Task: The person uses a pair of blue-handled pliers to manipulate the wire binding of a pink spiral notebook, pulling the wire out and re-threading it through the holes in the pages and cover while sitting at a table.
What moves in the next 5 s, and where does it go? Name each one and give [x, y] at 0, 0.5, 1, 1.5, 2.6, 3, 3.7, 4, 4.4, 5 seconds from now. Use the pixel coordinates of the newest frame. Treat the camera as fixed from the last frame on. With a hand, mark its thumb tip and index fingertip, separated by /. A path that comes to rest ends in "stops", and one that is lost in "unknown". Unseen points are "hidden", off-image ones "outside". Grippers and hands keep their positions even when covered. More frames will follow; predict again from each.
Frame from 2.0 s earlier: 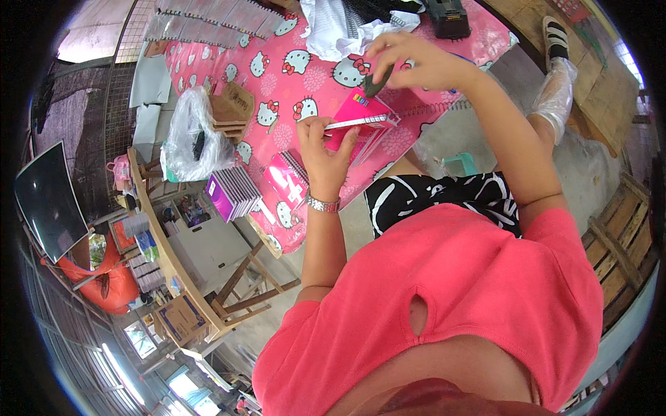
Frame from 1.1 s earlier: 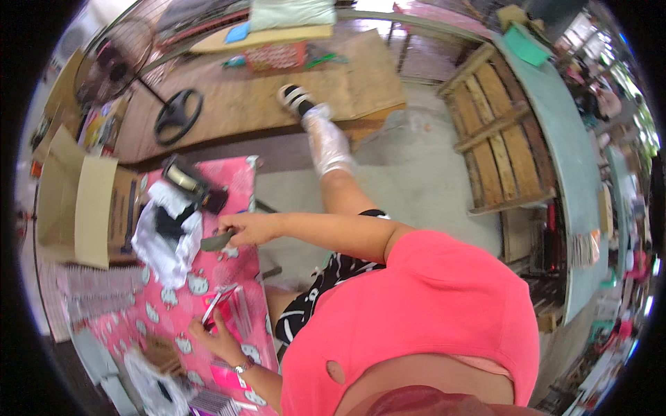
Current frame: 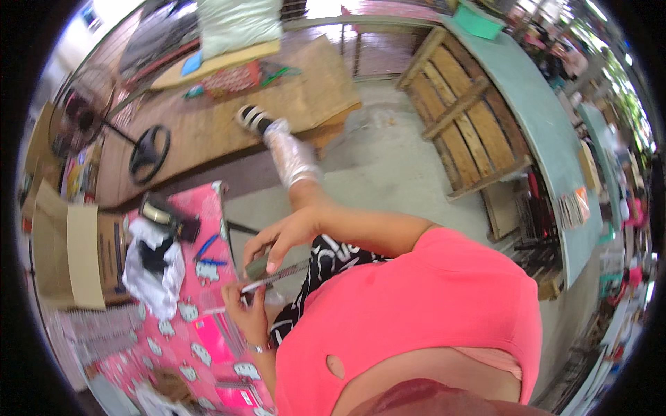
dark green grip pad: [257, 269] [191, 296] [194, 331] [198, 334] [192, 281] stops
pink notebook: [262, 282] [201, 342] [206, 340] [208, 341] [195, 329] [196, 330] [199, 332] [194, 333] [208, 340] [208, 340]
black spiral wire coil: [291, 270] [228, 290] [218, 312] [218, 333] [186, 331] [186, 332] [187, 333] [180, 334] hidden hidden
left hand: [261, 287]/[249, 289] [215, 342]/[203, 348] [217, 340]/[207, 344] [218, 346]/[202, 346] [192, 351]/[193, 350] [194, 353]/[185, 362] [191, 352]/[182, 359] [192, 352]/[184, 358] [196, 354]/[190, 359] [239, 274]/[234, 270]
right hand: [271, 274]/[251, 274] [200, 300]/[187, 299] [201, 330]/[195, 338] [211, 343]/[202, 344] [256, 218]/[250, 208] [307, 227]/[300, 193] [295, 212]/[295, 182] [297, 215]/[300, 187] [296, 215]/[298, 188] [302, 238]/[293, 224]

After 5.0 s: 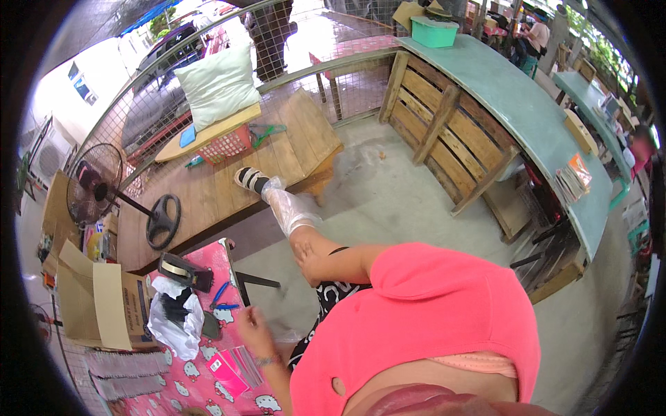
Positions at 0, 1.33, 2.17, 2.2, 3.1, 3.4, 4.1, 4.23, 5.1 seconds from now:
right hand: [312, 277]/[304, 266] [311, 277]/[309, 268] [321, 302]/[319, 292] [321, 302]/[320, 293] [324, 305]/[323, 294] [324, 306]/[324, 294] [325, 309]/[323, 298] stops

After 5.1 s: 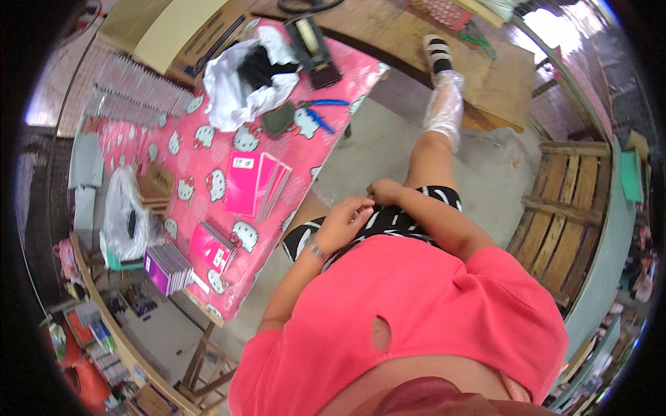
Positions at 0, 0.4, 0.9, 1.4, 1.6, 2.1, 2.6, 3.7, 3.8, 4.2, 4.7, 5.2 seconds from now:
blue-handled pliers: [318, 110] [318, 110] [314, 111] [288, 158] [285, 197] [253, 214] [271, 221] [309, 139] stops
pink notebook: [242, 182] [246, 188] [244, 177] [259, 179] [255, 180] [252, 181] [254, 180] [206, 249] stops
pink notebook: [266, 179] [266, 179] [266, 179] [266, 179] [266, 179] [266, 179] [266, 179] [266, 179] [266, 179] [266, 179] [251, 182] [234, 200]
black spiral wire coil: [228, 181] [229, 186] [237, 175] [256, 177] [252, 177] [247, 179] [255, 176] [215, 242] stops
left hand: [367, 210]/[368, 206] [230, 205]/[219, 204] [233, 205]/[223, 205] [245, 205]/[232, 201] [239, 203]/[231, 201] [236, 210]/[229, 207] [241, 215]/[236, 207] [217, 279]/[214, 283] [217, 276]/[215, 279] [211, 272]/[204, 276] [273, 193]/[266, 182] [251, 193]/[244, 186]
right hand: [367, 201]/[372, 197] [336, 120]/[341, 116] [320, 121]/[326, 95] [299, 173]/[291, 141] [299, 210]/[283, 177] [269, 224]/[247, 196] [265, 222]/[269, 224] [245, 77]/[247, 76] [247, 76]/[248, 75] [248, 72]/[250, 76] [243, 62]/[248, 58] [259, 159]/[247, 157]

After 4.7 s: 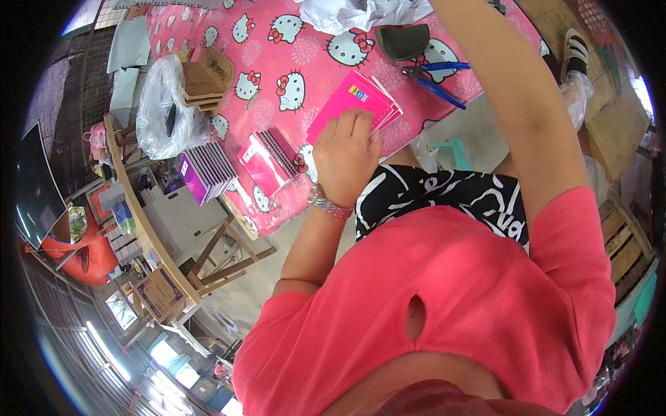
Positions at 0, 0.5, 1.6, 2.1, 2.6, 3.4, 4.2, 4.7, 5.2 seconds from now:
dark green grip pad: [403, 41] [403, 41] [403, 41] [390, 41] [382, 133] [369, 106] [387, 51] [458, 41] [458, 41]
blue-handled pliers: [432, 78] [432, 78] [432, 78] [432, 78] [432, 78] [432, 78] [432, 78] [427, 76] [456, 32]
pink notebook: [350, 108] [323, 128] [339, 136] [331, 132] [345, 129] [352, 129] [338, 113] [333, 104] [332, 100]
black spiral wire coil: hidden hidden hidden [427, 132] [420, 142] [361, 132] [340, 113] [319, 100] [318, 93]
left hand: [374, 131]/[370, 115] [348, 125]/[341, 114] [368, 139]/[368, 125] [369, 133]/[358, 123] [364, 134]/[348, 121] [348, 134]/[325, 120] [323, 125]/[306, 115] [307, 130]/[295, 120] [307, 129]/[298, 122]
right hand: outside [377, 91]/[360, 81] [390, 141]/[373, 112] [387, 51]/[400, 26] [396, 136]/[377, 127] [371, 118]/[352, 98] [379, 64]/[372, 43] [429, 92]/[434, 52] [462, 42]/[449, 35]

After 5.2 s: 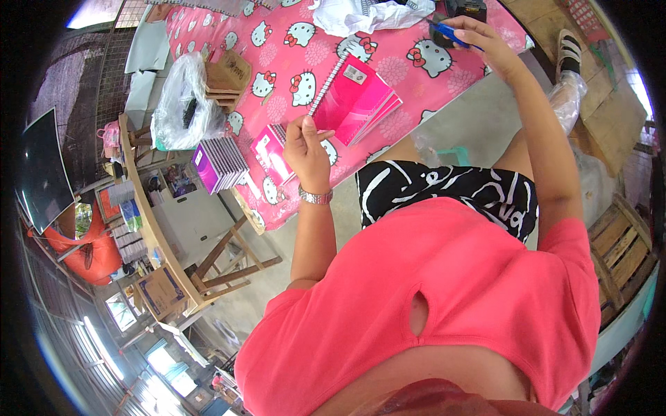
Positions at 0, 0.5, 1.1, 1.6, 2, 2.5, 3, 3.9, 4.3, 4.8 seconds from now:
blue-handled pliers: [450, 33] [351, 125] [400, 73] [409, 75] stops
pink notebook: [340, 93] [347, 93] [268, 126] [280, 157] [278, 157] stops
pink notebook: [364, 107] [364, 107] [364, 107] [364, 107] [364, 107] [364, 107] [354, 104] [336, 107] [345, 113] [347, 115]
black spiral wire coil: [328, 84] [334, 90] [268, 125] [290, 149] stops
left hand: [317, 119]/[309, 113] [322, 123]/[315, 114] [240, 150]/[238, 139] [274, 148]/[251, 137] [272, 150]/[255, 139] [304, 125]/[289, 111] [374, 128]/[372, 110] [355, 110]/[354, 97] [369, 120]/[369, 109] [369, 121]/[370, 107]
right hand: [454, 41]/[443, 37] [368, 144]/[356, 107] [396, 92]/[401, 63] [400, 47]/[406, 34] outside outside [383, 1]/outside [381, 122]/[376, 87] [398, 110]/[386, 100] [398, 122]/[387, 106]

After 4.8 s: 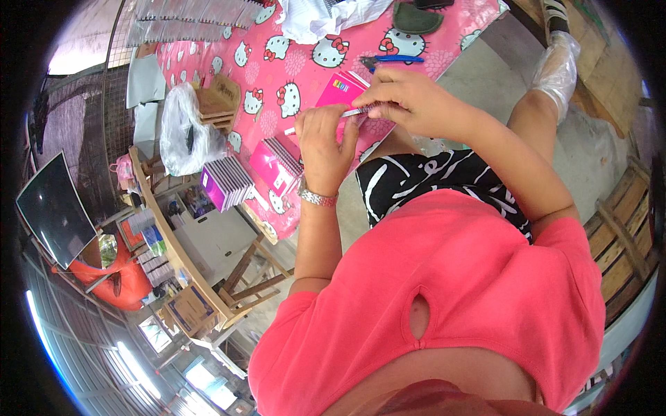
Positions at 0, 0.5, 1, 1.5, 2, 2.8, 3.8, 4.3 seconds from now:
dark green grip pad: [416, 18] [416, 18] [361, 45] [363, 92] [343, 83] [315, 80] [397, 28] [397, 28]
blue-handled pliers: [386, 61] [386, 61] [386, 61] [386, 61] [386, 61] [386, 61] [391, 51] [340, 139]
pink notebook: [328, 120] [327, 124] [328, 123] [336, 113] [337, 115] [338, 106] [329, 95] [328, 91]
black spiral wire coil: [366, 109] [369, 120] [410, 107] [390, 109] [375, 113] [338, 103] [318, 92] [315, 93]
left hand: [350, 122]/[346, 108] [361, 125]/[352, 114] [352, 125]/[334, 115] [354, 118]/[335, 107] [350, 118]/[326, 106] [325, 111]/[307, 104] [309, 122]/[303, 118] [308, 130]/[310, 126]
right hand: [375, 117]/[363, 103] [361, 105]/[362, 86] [366, 53]/[357, 38] [371, 101]/[346, 101] [355, 93]/[334, 88] [332, 93]/[319, 87] [394, 73]/[382, 39] [356, 153]/[326, 126]

